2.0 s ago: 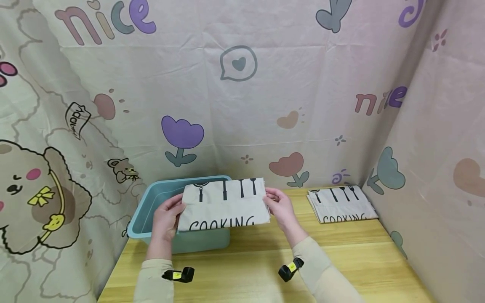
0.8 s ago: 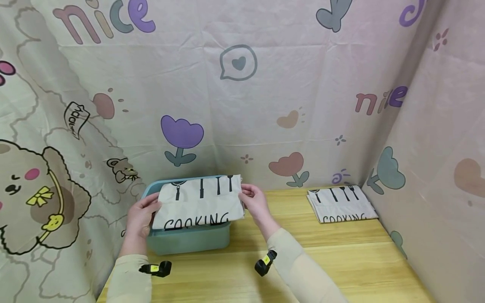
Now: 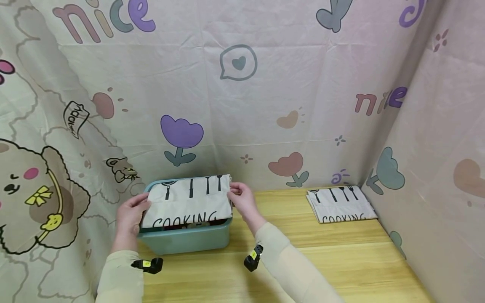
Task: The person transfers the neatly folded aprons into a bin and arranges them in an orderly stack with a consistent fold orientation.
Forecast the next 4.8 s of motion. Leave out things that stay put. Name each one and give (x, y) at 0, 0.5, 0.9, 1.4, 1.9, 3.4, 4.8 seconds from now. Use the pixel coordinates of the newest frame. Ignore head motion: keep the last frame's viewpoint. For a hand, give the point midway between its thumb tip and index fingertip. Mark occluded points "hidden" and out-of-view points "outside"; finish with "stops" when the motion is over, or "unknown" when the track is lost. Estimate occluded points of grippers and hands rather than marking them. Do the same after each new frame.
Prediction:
folded white COOKING apron: (188, 202) (186, 204) (184, 204) (191, 220) stops
left hand: (141, 200) (138, 202) (137, 202) (134, 206) (140, 205) (166, 209) (197, 209)
right hand: (223, 191) (219, 193) (217, 193) (219, 192) (222, 191) (248, 205) (287, 213)

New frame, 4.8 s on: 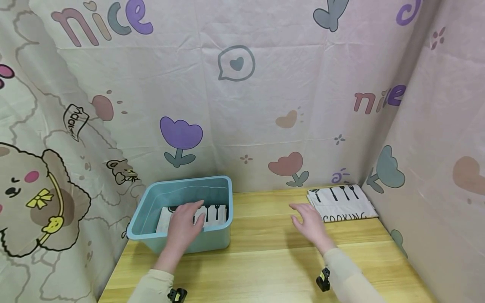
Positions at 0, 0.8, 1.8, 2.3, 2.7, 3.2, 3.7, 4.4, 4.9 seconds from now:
folded white COOKING apron: (342, 204) (342, 204) (342, 204) (342, 204) (342, 204) (342, 203) (342, 203) (337, 208) (332, 215)
left hand: (197, 210) (216, 209) (239, 209) (249, 217) (252, 222) (251, 227) (252, 231) (253, 232) (257, 229)
right hand: (287, 212) (305, 212) (318, 213) (321, 217) (321, 219) (320, 221) (321, 225) (318, 231) (309, 238)

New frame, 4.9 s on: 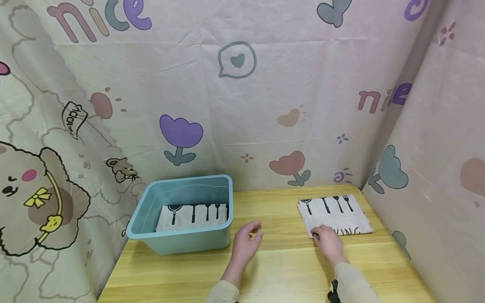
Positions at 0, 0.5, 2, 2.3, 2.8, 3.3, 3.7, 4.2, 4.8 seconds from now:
folded white COOKING apron: (334, 215) (324, 223) (293, 234) stops
left hand: (257, 229) (257, 228) (247, 232) (246, 233) (245, 234) (246, 236) (249, 234) stops
right hand: (310, 238) (295, 246) (263, 259) (261, 260) (267, 252) (288, 238) (305, 232) (317, 228) (321, 231)

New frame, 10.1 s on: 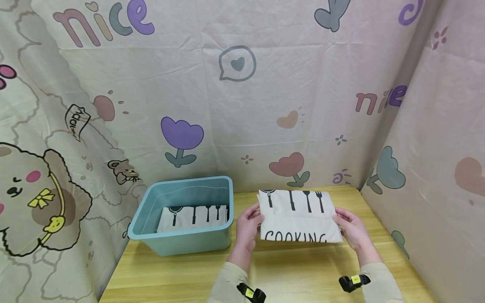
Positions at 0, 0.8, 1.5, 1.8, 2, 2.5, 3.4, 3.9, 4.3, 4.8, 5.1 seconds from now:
folded white COOKING apron: (299, 216) (288, 211) (273, 208) (268, 207) (264, 208) (253, 207) (237, 208) (229, 208) (223, 207) (212, 205) (206, 205)
left hand: (257, 211) (245, 206) (229, 204) (223, 203) (219, 204) (208, 204) (192, 207) (184, 209) (178, 207) (167, 206) (161, 206)
right hand: (329, 214) (321, 208) (307, 205) (301, 204) (297, 204) (288, 203) (270, 202) (262, 200) (255, 198) (244, 196) (237, 196)

